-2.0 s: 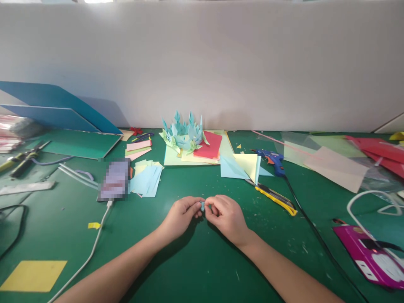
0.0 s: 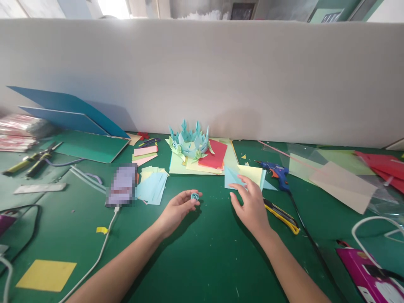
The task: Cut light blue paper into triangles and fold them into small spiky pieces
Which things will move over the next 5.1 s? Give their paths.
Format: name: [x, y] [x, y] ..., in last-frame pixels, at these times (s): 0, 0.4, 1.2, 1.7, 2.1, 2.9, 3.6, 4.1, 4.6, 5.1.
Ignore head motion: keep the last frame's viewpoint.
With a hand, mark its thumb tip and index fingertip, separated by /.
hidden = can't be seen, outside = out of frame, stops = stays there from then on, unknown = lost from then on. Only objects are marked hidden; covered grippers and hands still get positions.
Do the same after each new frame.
small spiky blue paper piece: [195, 197] [189, 186] [186, 166] stops
light blue paper square: [232, 177] [231, 177] [216, 193] [204, 203] [205, 207] [204, 209] [205, 205] [210, 201] [210, 202] [212, 205]
left hand: [198, 198]/[198, 194] [192, 190]/[190, 185] [201, 183]/[204, 182] [206, 198]/[202, 194] [207, 201]/[204, 195] [206, 204]/[205, 196] [210, 200]/[211, 205] [211, 201]/[206, 206] [214, 202]/[210, 199] [209, 197]/[203, 204]
right hand: [233, 193]/[229, 188] [236, 190]/[232, 180] [229, 198]/[222, 189] [219, 204]/[205, 201] [214, 209]/[204, 207] [212, 213]/[202, 216] [210, 202]/[219, 213] [216, 201]/[220, 192] [210, 199]/[209, 204] [212, 200]/[211, 202]

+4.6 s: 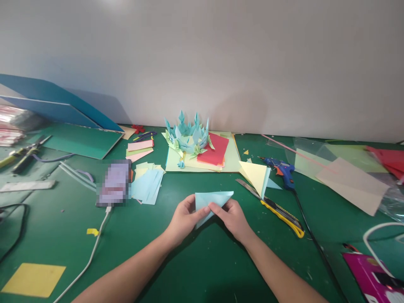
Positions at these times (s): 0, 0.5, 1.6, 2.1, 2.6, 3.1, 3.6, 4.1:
light blue paper square: [208, 203] [210, 206] [211, 207] [211, 210] [213, 215] [213, 216] [207, 206] [204, 205]
left hand: [212, 207]/[208, 202] [206, 200]/[199, 207] [207, 200]/[201, 206] [209, 204]/[199, 209] [211, 211]/[199, 212] [208, 211]/[199, 215] [204, 201]/[193, 209] [203, 199]/[191, 206]
right hand: [208, 203]/[206, 206] [210, 203]/[209, 204] [210, 203]/[209, 204] [211, 200]/[214, 210] [225, 191]/[229, 210] [228, 189]/[228, 209] [215, 200]/[220, 220] [207, 206]/[210, 227]

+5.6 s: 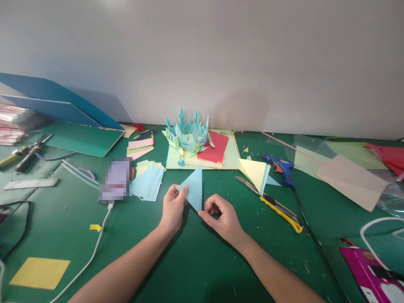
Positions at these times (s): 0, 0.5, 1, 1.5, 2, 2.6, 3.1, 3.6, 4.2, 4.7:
light blue paper square: [194, 188] [194, 189] [199, 192] [203, 190] [207, 191] [210, 198] [211, 187] [205, 192] stops
left hand: [190, 184]/[182, 193] [191, 185]/[182, 194] [194, 188]/[187, 195] [212, 207]/[199, 202] [206, 199]/[197, 192] [215, 224]/[208, 188] [199, 192]/[193, 187] [192, 189]/[186, 185] [195, 189]/[193, 184] [202, 197]/[202, 189]
right hand: [198, 212]/[208, 215] [199, 213]/[209, 211] [196, 219]/[209, 209] [199, 213]/[210, 198] [212, 204]/[216, 189] [208, 204]/[217, 185] [217, 195]/[215, 193] [222, 193]/[214, 190] [227, 198]/[213, 193] [219, 197]/[214, 191]

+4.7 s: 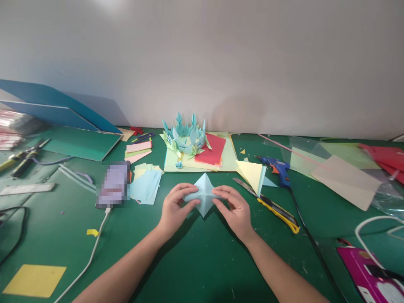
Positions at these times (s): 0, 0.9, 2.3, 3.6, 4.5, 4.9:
light blue paper square: [204, 194] [203, 201] [206, 216] [207, 213] [201, 208] [201, 206]
left hand: [199, 200]/[199, 192] [199, 201]/[203, 203] [202, 207]/[204, 210] [202, 205]/[200, 207] [204, 199]/[195, 198] [204, 201]/[194, 200]
right hand: [215, 199]/[211, 194] [209, 201]/[206, 203] [210, 205]/[208, 209] [206, 211]/[205, 205] [207, 202]/[207, 197] [210, 200]/[207, 197]

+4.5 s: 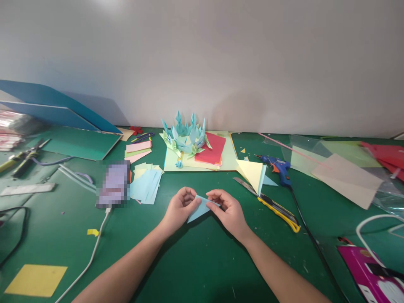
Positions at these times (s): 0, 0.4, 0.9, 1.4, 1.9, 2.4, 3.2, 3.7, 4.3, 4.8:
light blue paper square: [201, 208] [201, 205] [202, 206] [202, 206] [205, 207] [201, 207] [198, 207] [205, 203] [205, 211] [196, 196]
left hand: [204, 198]/[195, 198] [204, 200]/[194, 199] [205, 206]/[204, 199] [206, 208]/[204, 199] [205, 204]/[203, 201] [205, 207]/[202, 207] [204, 205]/[202, 209] [202, 200]/[204, 201] [209, 209]/[205, 207] [197, 194]/[191, 193]
right hand: [207, 202]/[207, 197] [209, 199]/[207, 196] [209, 199]/[208, 201] [210, 199]/[208, 201] [207, 201]/[210, 206] [208, 202]/[209, 205] [209, 202]/[209, 206] [214, 197]/[214, 201] [208, 201]/[207, 204] [211, 197]/[210, 198]

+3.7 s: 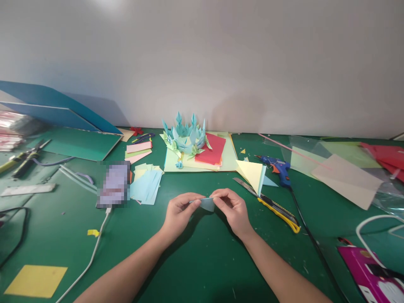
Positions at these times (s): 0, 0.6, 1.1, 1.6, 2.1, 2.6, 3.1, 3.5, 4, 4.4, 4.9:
light blue paper square: [206, 204] [206, 211] [197, 196] [201, 199] [204, 200] [203, 201] [203, 203] [201, 204] [202, 207] [201, 210] [199, 210]
left hand: [202, 200]/[205, 202] [209, 210]/[205, 208] [197, 195]/[191, 194] [201, 197]/[201, 194] [202, 198]/[201, 194] [203, 199]/[201, 196] [206, 201]/[200, 197] [204, 202]/[197, 188] [206, 200]/[204, 202] [205, 200]/[203, 204] [208, 202]/[203, 200]
right hand: [215, 197]/[214, 201] [208, 202]/[207, 205] [211, 198]/[210, 199] [207, 203]/[208, 198] [210, 200]/[209, 198] [212, 199]/[209, 196] [214, 198]/[209, 193] [214, 199]/[209, 197] [211, 203]/[207, 203] [210, 204]/[204, 205] [209, 204]/[203, 206]

